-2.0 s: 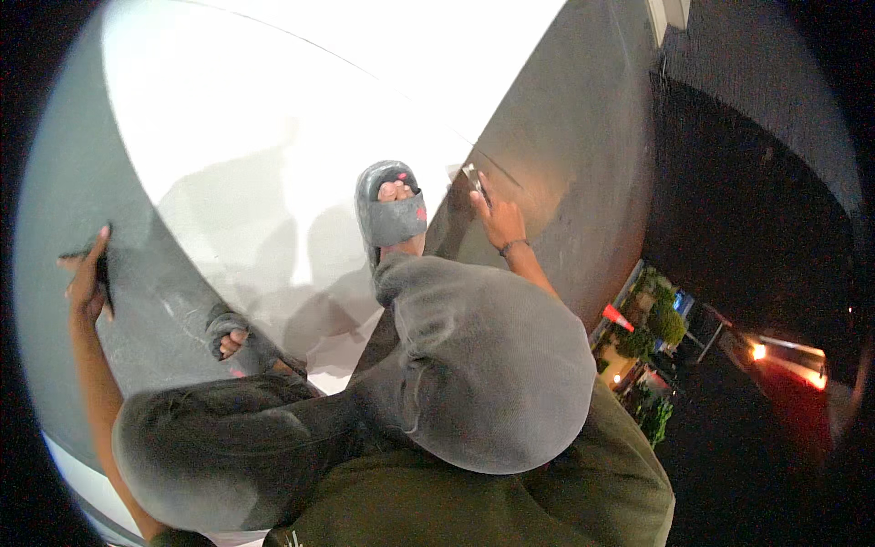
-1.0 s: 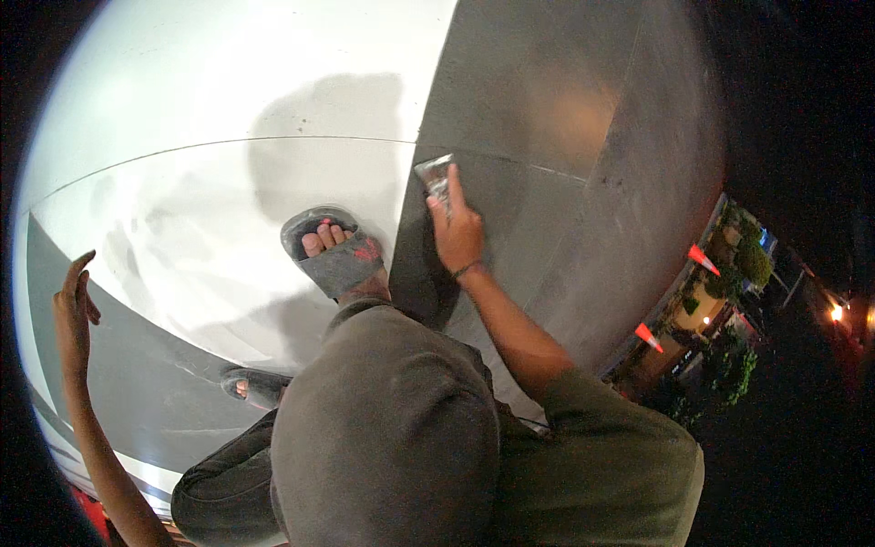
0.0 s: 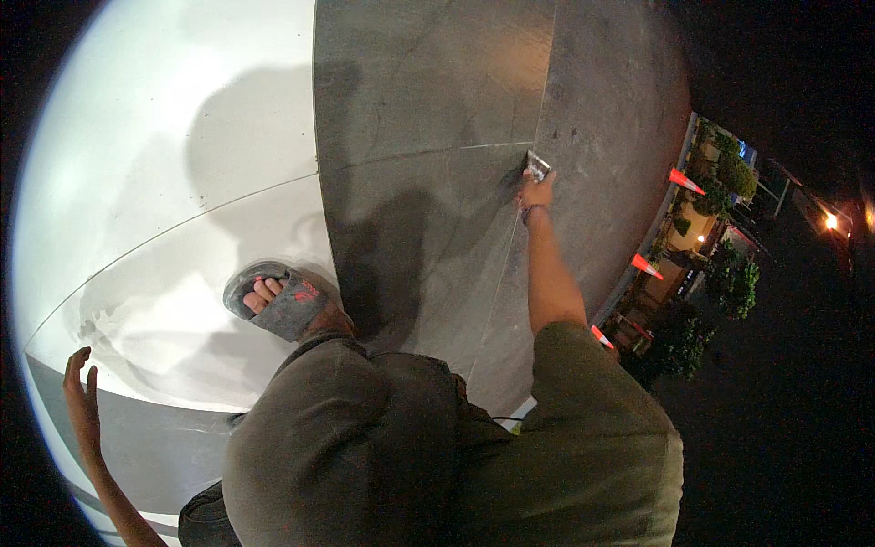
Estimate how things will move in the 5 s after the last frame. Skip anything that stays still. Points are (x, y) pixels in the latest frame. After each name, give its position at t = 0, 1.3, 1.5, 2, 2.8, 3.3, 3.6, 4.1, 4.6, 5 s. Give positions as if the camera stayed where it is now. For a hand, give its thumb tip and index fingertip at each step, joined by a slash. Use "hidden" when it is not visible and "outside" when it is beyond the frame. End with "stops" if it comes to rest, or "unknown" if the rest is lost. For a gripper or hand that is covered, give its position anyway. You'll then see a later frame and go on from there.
metal scraper with wooden handle: (536, 168) (463, 159) (440, 163) (402, 159) (360, 155) (538, 146) (548, 148) (446, 172) (434, 156) (407, 182)
left hand: (90, 367)/(84, 349) (109, 366)/(83, 348) (113, 358)/(85, 343) (107, 370)/(82, 349) (111, 370)/(92, 347) (111, 382)/(93, 358) (117, 368)/(96, 344) stops
right hand: (524, 169)/(550, 168) (442, 164)/(482, 161) (416, 168)/(457, 161) (412, 173)/(417, 160) (394, 159)/(373, 152) (551, 162)/(545, 146) (540, 162)/(553, 148) (442, 185)/(456, 161) (427, 166)/(442, 140) (401, 192)/(417, 164)

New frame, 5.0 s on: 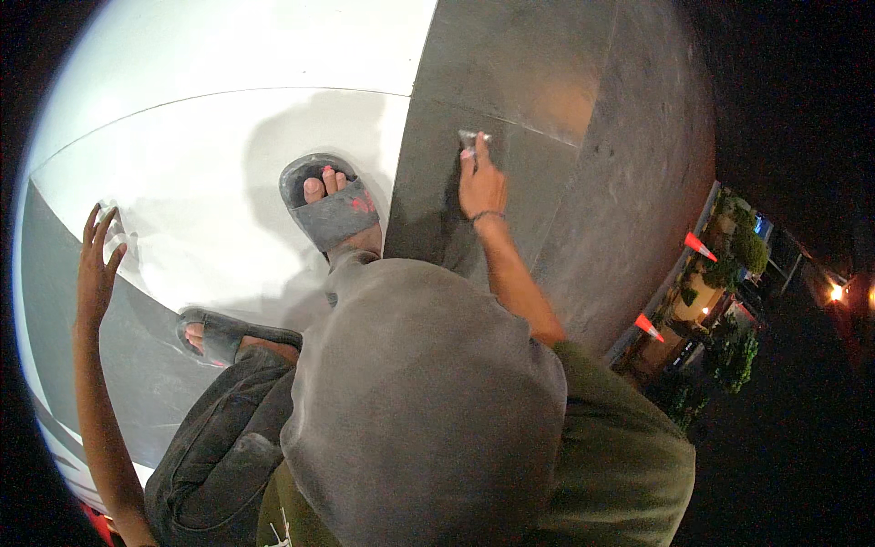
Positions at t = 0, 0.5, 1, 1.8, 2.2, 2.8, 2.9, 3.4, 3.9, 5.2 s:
metal scraper with wooden handle: (472, 145) (461, 118) (432, 101) (580, 155) (524, 142) (449, 108) (443, 116) (443, 139) (422, 117) (417, 107)
left hand: (116, 245)/(110, 209) (113, 250)/(109, 215) (115, 253)/(109, 218) (109, 278)/(98, 253) (105, 264)/(96, 239) (110, 255)/(103, 229) (109, 249)/(103, 225) (111, 245)/(104, 221) (112, 244)/(102, 222) (113, 236)/(103, 220)
right hand: (466, 150)/(482, 133) (455, 133)/(463, 111) (440, 104)/(447, 96) (578, 161)/(578, 154) (523, 155)/(533, 129) (441, 122)/(453, 104) (437, 129)/(449, 108) (432, 148)/(450, 123) (412, 128)/(416, 128) (410, 115)/(411, 114)

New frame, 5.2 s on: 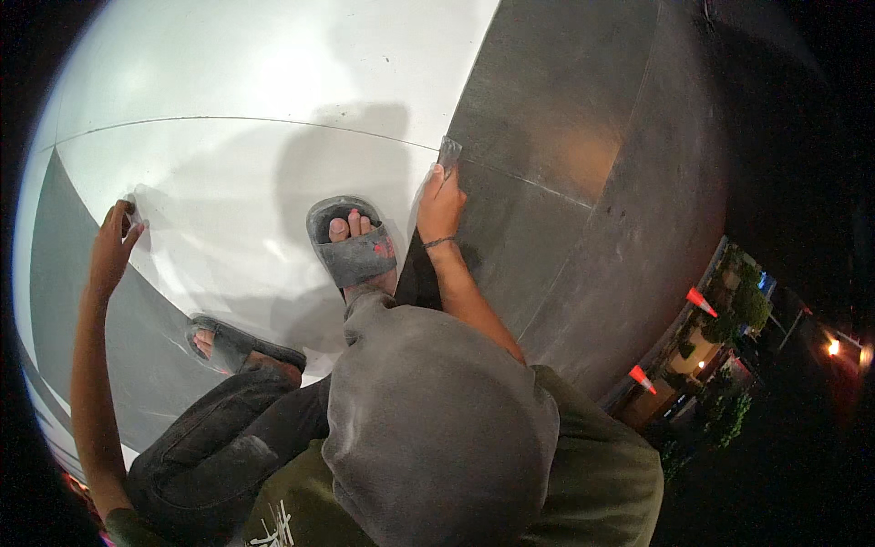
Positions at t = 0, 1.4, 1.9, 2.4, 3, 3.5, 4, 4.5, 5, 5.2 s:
metal scraper with wooden handle: (448, 157) outside outside (537, 1) (520, 10) (505, 37) (449, 103) (470, 53) (469, 33) (491, 1)
left hand: (137, 223)/(130, 205) (270, 110)/(254, 23) (286, 120)/(261, 21) (290, 119)/(267, 25) (286, 115)/(267, 23) (288, 113)/(268, 21) (288, 114)/(264, 27) stops
right hand: (440, 165)/(442, 162) outside outside outside (511, 20)/(535, 17) (501, 47)/(517, 43) (439, 109)/(475, 94) (459, 51)/(494, 54) (458, 33)/(491, 34) (477, 2)/(510, 11)

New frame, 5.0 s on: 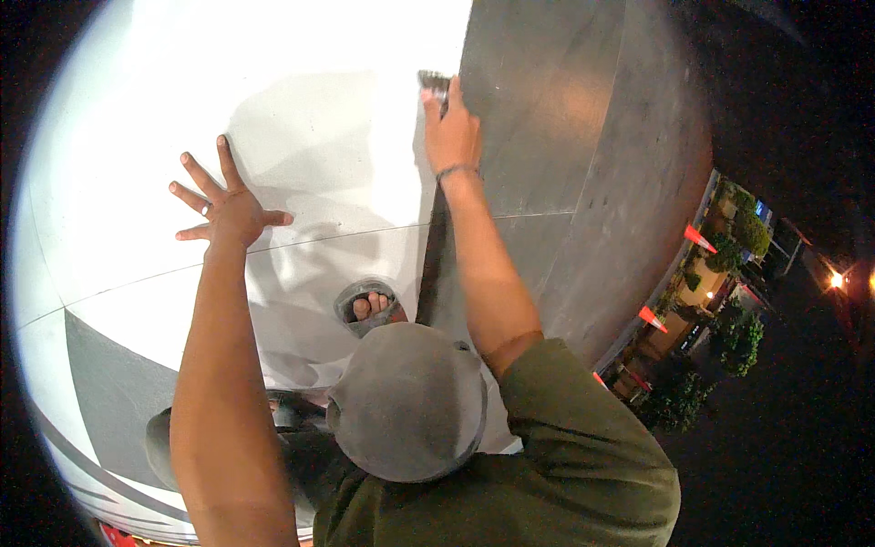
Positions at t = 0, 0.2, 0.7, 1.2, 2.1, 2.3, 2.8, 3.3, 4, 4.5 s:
metal scraper with wooden handle: (437, 90) (454, 47) (443, 69) (456, 32) (452, 17) outside outside outside (452, 181) (418, 203)
left hand: (283, 220)/(220, 139) (289, 218)/(225, 136) (288, 221)/(223, 140) (290, 221)/(226, 139) (291, 223)/(224, 142) (292, 224)/(224, 140) (298, 227)/(231, 142) (312, 221)/(246, 132) (290, 197)/(241, 156) (200, 288)/(171, 262)
right hand: (427, 97)/(459, 83) (440, 57)/(475, 50) (436, 67)/(468, 58) (443, 37)/(477, 31) (443, 19)/(477, 16) outside outside outside (446, 192)/(459, 152) (418, 217)/(416, 173)

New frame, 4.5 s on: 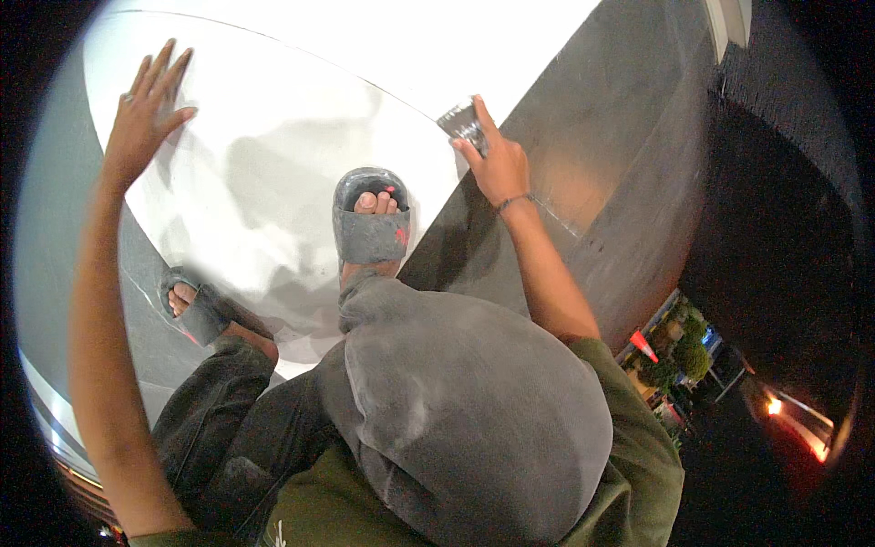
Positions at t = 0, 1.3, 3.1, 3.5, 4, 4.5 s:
metal scraper with wooden handle: (466, 129) (354, 37) (329, 53) (354, 63) (496, 165) (343, 68)
left hand: (186, 106)/(186, 53) (94, 205)/(93, 155) unknown
right hand: (458, 144)/(480, 98) (356, 62)/(362, 0) (342, 67)/(338, 54) (367, 77)/(352, 57) (513, 178)/(492, 154) (364, 81)/(346, 56)

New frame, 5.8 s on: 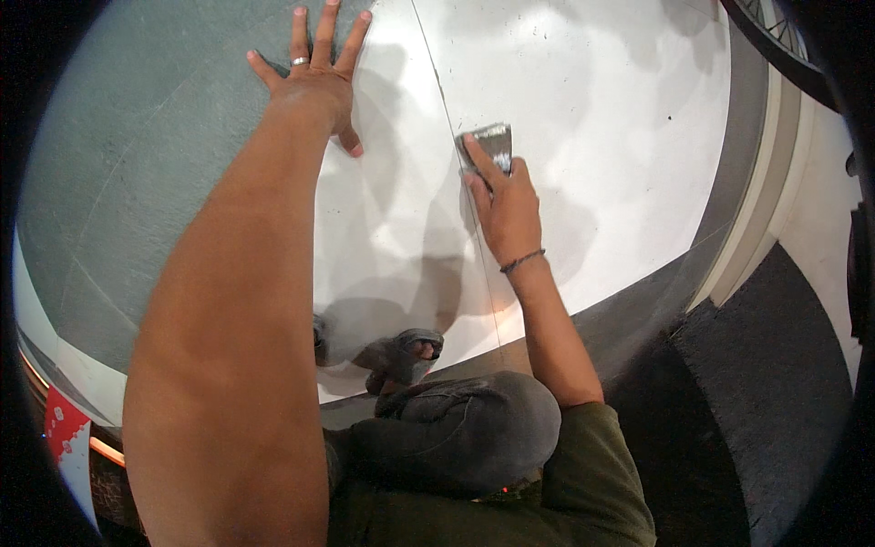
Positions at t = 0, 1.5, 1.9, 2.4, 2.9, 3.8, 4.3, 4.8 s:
metal scraper with wooden handle: (492, 152) (486, 113) (481, 105) (462, 18) outside (456, 11) (384, 83) (394, 63)
right hand: (473, 172)/(468, 134) (460, 125)/(457, 96) (461, 118)/(457, 88) (439, 38)/(435, 13) (432, 5)/outside (433, 30)/(433, 3) (357, 95)/(365, 66) (360, 79)/(372, 49)

